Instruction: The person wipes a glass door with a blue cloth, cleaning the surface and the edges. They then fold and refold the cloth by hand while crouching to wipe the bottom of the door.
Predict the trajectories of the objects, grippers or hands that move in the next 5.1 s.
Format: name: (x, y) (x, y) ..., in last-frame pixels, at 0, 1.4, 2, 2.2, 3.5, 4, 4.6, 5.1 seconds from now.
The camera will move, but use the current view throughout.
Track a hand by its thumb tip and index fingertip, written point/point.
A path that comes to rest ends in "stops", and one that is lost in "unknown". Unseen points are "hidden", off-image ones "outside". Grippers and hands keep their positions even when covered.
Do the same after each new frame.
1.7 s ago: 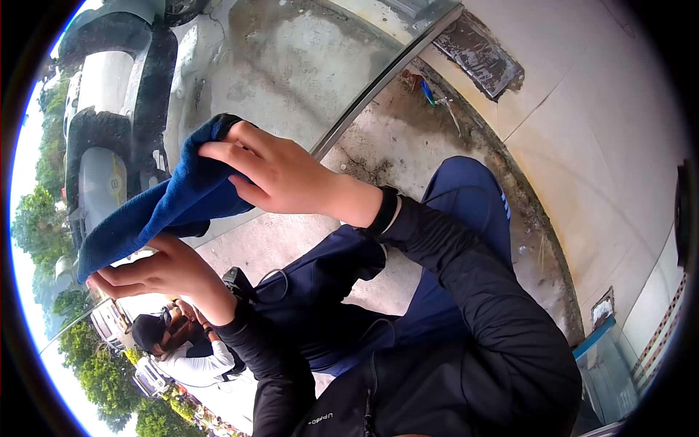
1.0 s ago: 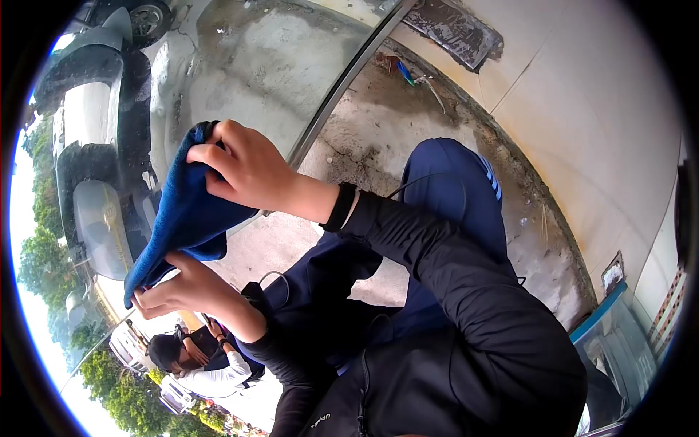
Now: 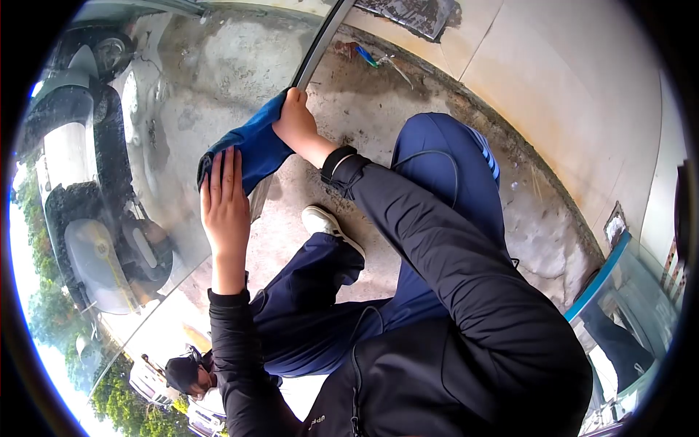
blue cloth: (251, 147) (273, 160) (289, 115) (292, 100) (316, 76) (295, 112) (301, 92) (319, 58)
left hand: (234, 184)/(235, 150) (271, 203)/(263, 174) (295, 154)/(282, 126) (301, 136)/(290, 108) (310, 106)/(303, 81) (302, 143)/(293, 127) (308, 122)/(300, 105) (304, 110)/(297, 83)
right hand: (275, 112)/(288, 94) (282, 120)/(285, 109) (295, 85)/(301, 75) (301, 71)/(306, 61) (319, 55)/(320, 51) (296, 100)/(303, 93) (300, 75)/(309, 75) (339, 22)/(348, 19)

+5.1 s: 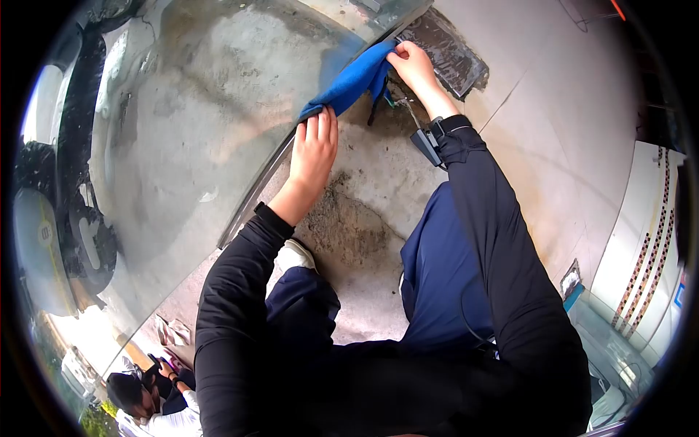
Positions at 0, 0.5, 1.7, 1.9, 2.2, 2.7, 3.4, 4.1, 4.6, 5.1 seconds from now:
blue cloth: (355, 83) (361, 92) (343, 95) (335, 100) (312, 135) (344, 96) (300, 154) (358, 106) (342, 91) (296, 156)
left hand: (323, 136)/(327, 103) (323, 136)/(332, 121) (324, 138)/(341, 118) (308, 148)/(321, 128) (287, 176)/(289, 172) (311, 142)/(317, 119) (280, 189)/(277, 176) (327, 142)/(333, 121) (312, 136)/(323, 111) (272, 198)/(275, 175)
right hand: (385, 51)/(393, 51) (381, 52)/(385, 44) (366, 65)/(362, 55) (355, 71)/(353, 62) (325, 114)/(322, 103) (365, 75)/(364, 66) (327, 132)/(319, 123) (387, 88)/(385, 78) (363, 70)/(368, 59) (320, 138)/(321, 124)

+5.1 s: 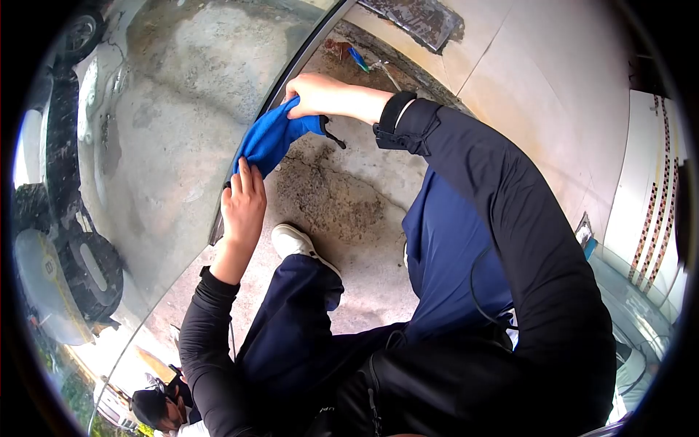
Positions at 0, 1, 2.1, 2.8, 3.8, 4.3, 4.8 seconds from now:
blue cloth: (270, 135) (324, 33) (261, 140) (252, 158) (236, 203) hidden outside
left hand: (253, 183)/(251, 159) (309, 82)/(319, 55) (241, 201)/(243, 170) (236, 213)/(237, 193) (230, 249)/(230, 230) unknown
right hand: (291, 113)/(291, 99) (365, 6)/outside (290, 98)/(296, 91) (276, 125)/(277, 105) (257, 167)/(257, 165) outside outside

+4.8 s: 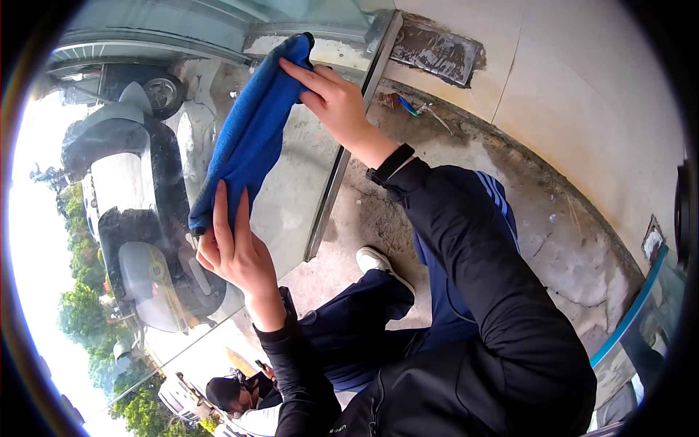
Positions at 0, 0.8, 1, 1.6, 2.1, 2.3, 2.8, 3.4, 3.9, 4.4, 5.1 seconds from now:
blue cloth: (249, 133) (242, 123) (280, 123) (243, 139) (296, 112) (313, 123) (268, 116) (239, 151) (246, 152) (246, 150) (255, 131)
left hand: (232, 220)/(240, 189) (214, 217)/(217, 189) (249, 200)/(256, 168) (226, 241)/(223, 208) (272, 196)/(275, 167) (294, 188)/(286, 164) (274, 166)/(246, 158) (267, 172)/(232, 167) (260, 168)/(239, 173) (260, 167)/(237, 170) (254, 167)/(231, 164)
right hand: (302, 94)/(280, 64) (294, 60)/(286, 42) (326, 84)/(327, 68) (277, 115)/(268, 57) (321, 91)/(333, 42) (336, 113)/(348, 73) (301, 106)/(317, 52) (295, 167)/(288, 160) (356, 294)/(330, 277) outside (292, 154)/(283, 107)

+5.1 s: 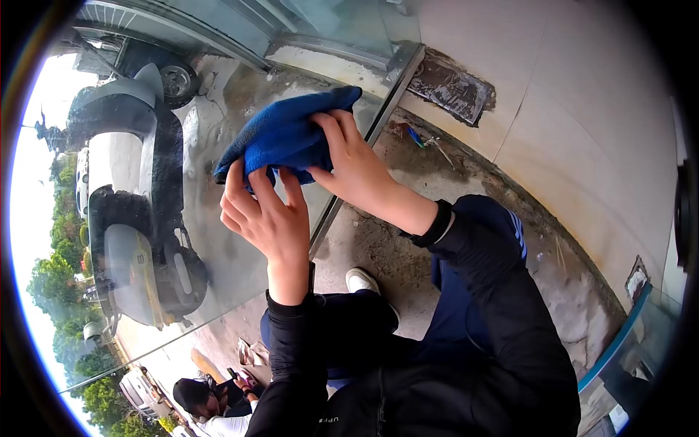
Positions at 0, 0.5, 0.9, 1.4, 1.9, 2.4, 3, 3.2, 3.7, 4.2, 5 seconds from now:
blue cloth: (286, 133) (241, 118) (340, 91) (336, 118) (268, 167) (238, 187) (285, 155) (295, 147) (231, 191) (303, 136) (324, 126)
left hand: (279, 168)/(259, 161) (214, 217)/(216, 198) (309, 155)/(315, 127) (308, 165)/(312, 150) (211, 232)/(217, 225) (184, 243)/(193, 236) (260, 204)/(252, 186) (262, 193)/(263, 177) (195, 237)/(183, 236) (264, 184)/(266, 169) (287, 172)/(293, 154)
right hand: (315, 164)/(316, 116) (286, 125)/(257, 76) (362, 99)/(368, 61) (363, 102)/(366, 84) (318, 136)/(320, 124) (293, 136)/(291, 113) (327, 106)/(325, 93) (339, 109)/(334, 95) (294, 161)/(268, 152) (349, 104)/(342, 88) (370, 99)/(363, 92)

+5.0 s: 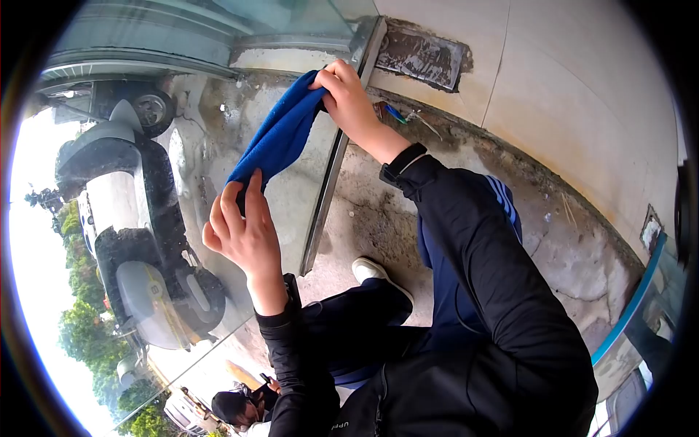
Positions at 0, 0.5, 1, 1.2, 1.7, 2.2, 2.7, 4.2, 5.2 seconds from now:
blue cloth: (281, 133) (292, 127) (257, 123) (280, 104) (313, 139) (303, 151) (310, 155) (286, 244) (259, 250)
left hand: (253, 190)/(253, 172) (262, 187)/(262, 168) (235, 202)/(231, 186) (255, 179)/(253, 153) (287, 171)/(293, 148) (278, 191)/(286, 166) (287, 194)/(294, 173) (262, 275)/(264, 263) (240, 280)/(233, 272)
right hand: (327, 90)/(316, 85) (325, 84)/(321, 65) (283, 100)/(286, 43) (304, 86)/(314, 34) (322, 152)/(343, 111) (318, 149)/(332, 119) (325, 156)/(343, 115) (295, 226)/(304, 191) (281, 218)/(274, 206)

